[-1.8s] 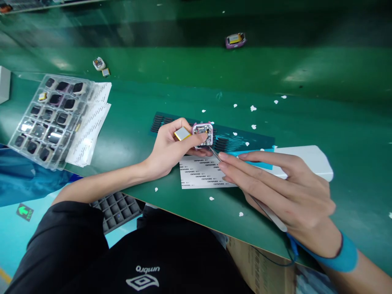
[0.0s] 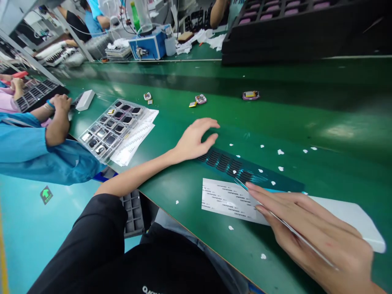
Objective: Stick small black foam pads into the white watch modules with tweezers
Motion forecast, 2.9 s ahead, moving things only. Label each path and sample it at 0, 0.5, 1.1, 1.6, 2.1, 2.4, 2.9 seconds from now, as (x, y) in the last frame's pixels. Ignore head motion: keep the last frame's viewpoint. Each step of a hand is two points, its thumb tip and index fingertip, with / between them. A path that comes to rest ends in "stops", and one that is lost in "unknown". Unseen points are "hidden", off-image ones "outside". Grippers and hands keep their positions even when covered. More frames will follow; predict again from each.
metal tweezers: (285, 223) (274, 203) (254, 195) (265, 197) (256, 187) (275, 178) (270, 177)
left hand: (216, 136)/(219, 129) (228, 170)/(233, 148) (224, 170)/(236, 163) (226, 161)/(232, 160) (229, 164)/(238, 163) (231, 184)/(241, 167) (232, 160)/(236, 153)
right hand: (262, 203)/(262, 189) (269, 199)/(248, 188) (237, 203)/(231, 189) (246, 201)/(242, 189) (240, 189)/(235, 176) (257, 181)/(254, 168) (254, 180)/(250, 167)

